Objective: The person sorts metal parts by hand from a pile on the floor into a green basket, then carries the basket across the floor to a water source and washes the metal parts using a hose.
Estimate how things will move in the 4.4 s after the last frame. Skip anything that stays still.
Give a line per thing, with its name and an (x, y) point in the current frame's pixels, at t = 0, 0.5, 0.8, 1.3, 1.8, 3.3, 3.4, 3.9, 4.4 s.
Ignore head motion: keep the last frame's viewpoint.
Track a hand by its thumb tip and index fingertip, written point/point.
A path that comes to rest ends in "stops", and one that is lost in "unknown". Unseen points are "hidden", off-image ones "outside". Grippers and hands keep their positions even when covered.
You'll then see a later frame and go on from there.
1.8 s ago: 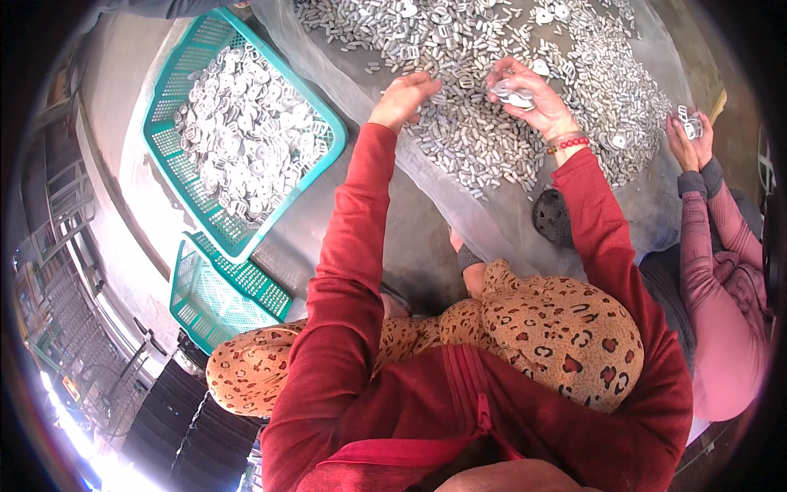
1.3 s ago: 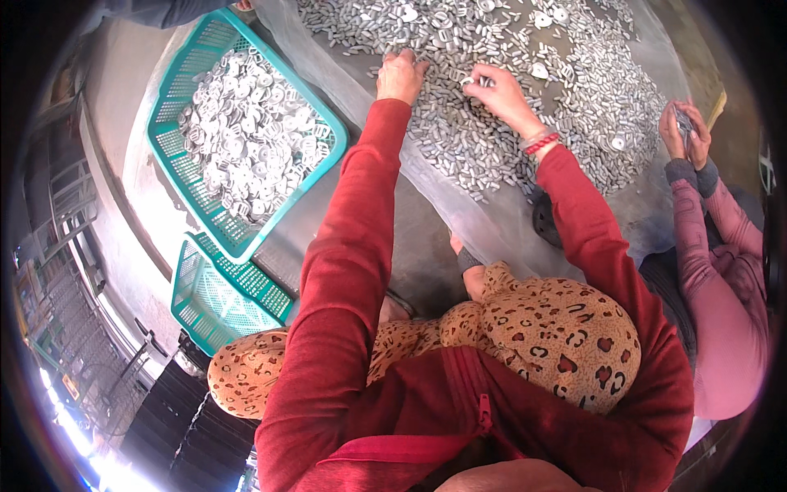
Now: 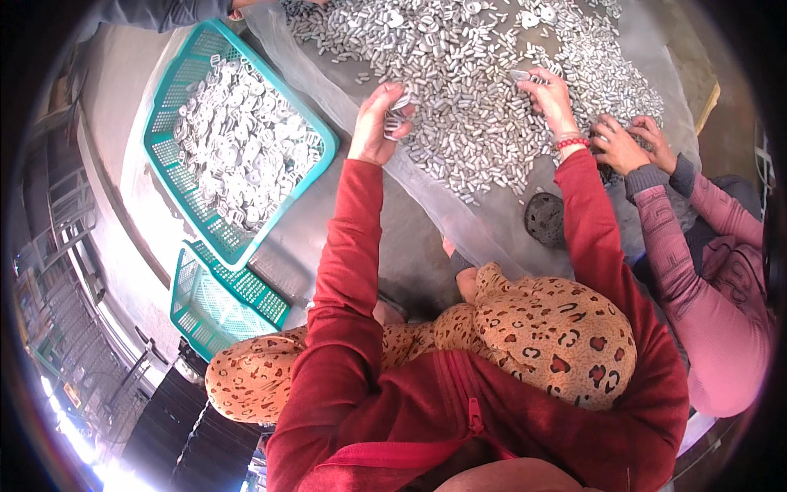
handful of silver metal buckles: (529, 77) (458, 116) (288, 114) hidden hidden hidden hidden hidden hidden
handful of silver metal buckles: (396, 117) (453, 122) (288, 118) hidden hidden hidden hidden hidden hidden
handful of silver metal buckles: hidden hidden hidden hidden hidden (497, 93) (480, 99) (473, 93) (494, 113)
handful of silver metal buckles: hidden hidden hidden hidden hidden (401, 106) (409, 113) (395, 119) (381, 101)
left hand: (394, 91)/(402, 89) (426, 88)/(466, 81) (259, 111)/(269, 90) (377, 98)/(379, 84) (448, 97)/(431, 101) (410, 101)/(399, 99) (409, 102)/(397, 98) (402, 119)/(393, 120) (398, 105)/(396, 88)
right hand: (521, 88)/(523, 80) (464, 116)/(448, 100) (462, 11)/outside (423, 48)/(415, 18) (454, 90)/(447, 68) (497, 76)/(490, 73) (476, 86)/(470, 82) (476, 80)/(469, 83) (491, 102)/(474, 88)

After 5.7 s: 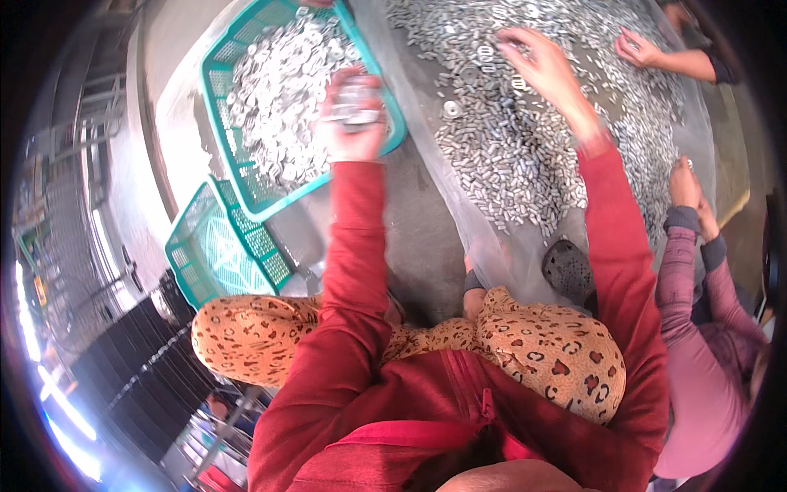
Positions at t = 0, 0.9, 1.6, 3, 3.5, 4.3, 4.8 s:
handful of silver metal buckles: hidden (480, 105) (498, 107) (519, 150) (503, 148) (454, 127) (316, 90)
silver metal buckle: hidden hidden hidden hidden hidden (560, 137) (537, 101)
left hand: (326, 85)/(343, 74) (462, 108)/(466, 94) (509, 83)/(513, 94) (514, 144)/(519, 143) (501, 137)/(510, 135) (455, 111)/(467, 103) (283, 108)/(304, 78)
right hand: (503, 48)/(499, 34) (572, 141)/(564, 106) (569, 136)/(559, 102) (531, 153)/(523, 145) (525, 145)/(515, 139) (571, 137)/(569, 129) (533, 100)/(537, 93)

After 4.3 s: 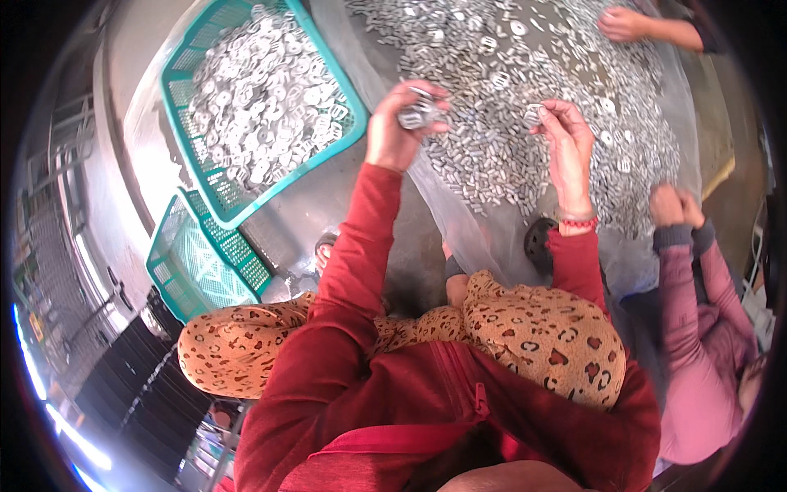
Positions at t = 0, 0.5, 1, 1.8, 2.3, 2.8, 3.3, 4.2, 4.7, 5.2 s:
handful of silver metal buckles: (418, 113) (270, 89) hidden hidden hidden hidden hidden hidden hidden hidden
silver metal buckle: (534, 114) (507, 77) (504, 91) hidden hidden hidden hidden hidden hidden hidden
silver metal buckle: hidden hidden hidden hidden hidden (465, 75) (454, 145) (395, 89) hidden hidden
left hand: (417, 96)/(430, 86) (238, 112)/(256, 78) (508, 105)/(500, 82) (258, 85)/(254, 80) (244, 69)/(243, 61) (467, 71)/(474, 66) (447, 145)/(462, 140) (335, 67)/(364, 66) (422, 58)/outside (489, 102)/(482, 64)
right hand: (546, 114)/(543, 106) (502, 76)/(506, 69) (515, 77)/(537, 34) (546, 92)/(544, 67) (534, 98)/(524, 76) (484, 79)/(468, 63) (473, 131)/(460, 117) (478, 64)/(481, 35) (491, 56)/(498, 10) (497, 99)/(497, 59)

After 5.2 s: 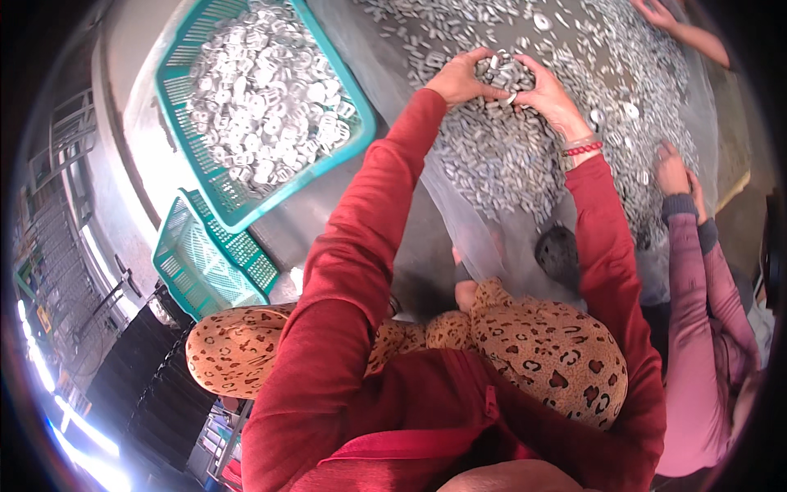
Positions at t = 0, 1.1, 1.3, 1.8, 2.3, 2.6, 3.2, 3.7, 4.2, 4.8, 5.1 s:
handful of silver metal buckles: hidden (548, 136) (547, 166) (563, 156) (572, 147) (590, 133) (571, 117) (553, 98) (553, 87) (553, 76) (576, 99)
handful of silver metal buckles: hidden hidden hidden hidden (523, 101) (531, 102) (483, 50) (436, 55) (452, 50) (471, 45) hidden
left hand: (502, 101)/(496, 60) (511, 120)/(521, 83) (499, 159)/(507, 128) (502, 163)/(512, 158) (535, 115)/(526, 101) (535, 110)/(519, 105) (504, 48)/(500, 51) (430, 40)/(441, 36) (446, 63)/(426, 54) (480, 16)/(498, 17) (508, 90)/(506, 74)
right hand: (511, 98)/(512, 54) (542, 143)/(545, 132) (545, 140)/(534, 117) (570, 134)/(560, 139) (554, 146)/(560, 143) (605, 125)/(593, 106) (557, 89)/(550, 82) (539, 72)/(535, 75) (521, 90)/(531, 79) (540, 79)/(552, 65) (529, 90)/(531, 84)

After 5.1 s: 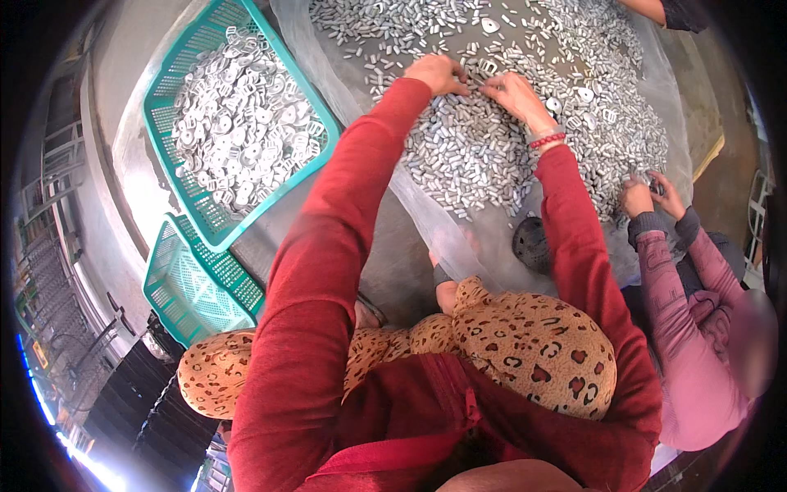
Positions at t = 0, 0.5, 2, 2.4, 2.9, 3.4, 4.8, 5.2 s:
handful of silver metal buckles: (531, 90) (584, 136) (590, 111) (567, 135) (473, 87) hidden hidden hidden
left hand: (466, 93)/(463, 79) (487, 67)/(475, 51) (530, 90)/(530, 91) (528, 98)/(526, 95) (455, 55)/(478, 60) (202, 134)/(173, 136) (465, 98)/(480, 103) (482, 95)/(481, 79)
right hand: (485, 90)/(488, 84) (603, 123)/(584, 134) (599, 109)/(587, 102) (584, 125)/(569, 116) (549, 84)/(552, 64) (504, 96)/(497, 82) (519, 109)/(504, 94) (527, 117)/(531, 96)

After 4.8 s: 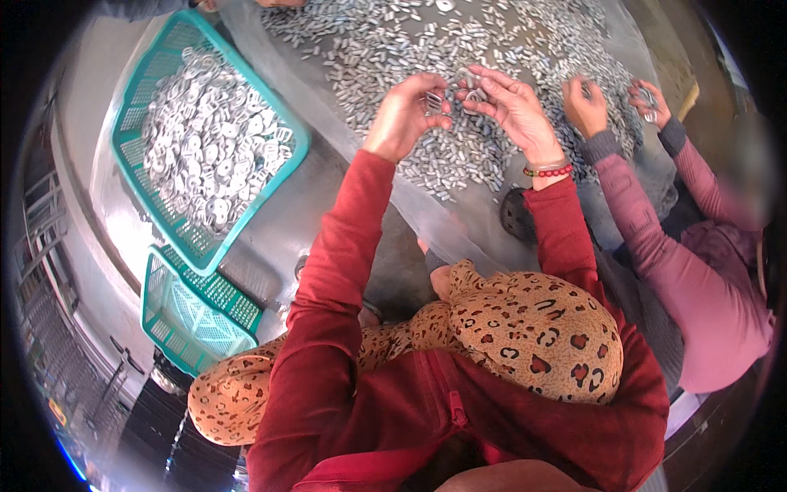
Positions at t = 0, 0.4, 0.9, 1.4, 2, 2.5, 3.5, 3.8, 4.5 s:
handful of silver metal buckles: (433, 103) hidden hidden hidden (385, 42) (314, 43) hidden hidden hidden
silver metal buckle: hidden hidden hidden hidden hidden outside (444, 44) (462, 71) (309, 62)
left hand: (431, 78)/(447, 82) (449, 74)/(445, 58) (447, 11)/(451, 1) (447, 40)/(440, 34) (407, 43)/(388, 45) (309, 33)/(323, 37) (432, 53)/(432, 37) (466, 73)/(460, 63) (296, 36)/(310, 49)
right hand: (488, 82)/(471, 69) (498, 90)/(499, 68) (494, 88)/(502, 74) (421, 93)/(420, 78) (525, 61)/(523, 70) outside (462, 58)/(452, 49) (473, 73)/(456, 59) (460, 136)/(452, 112)

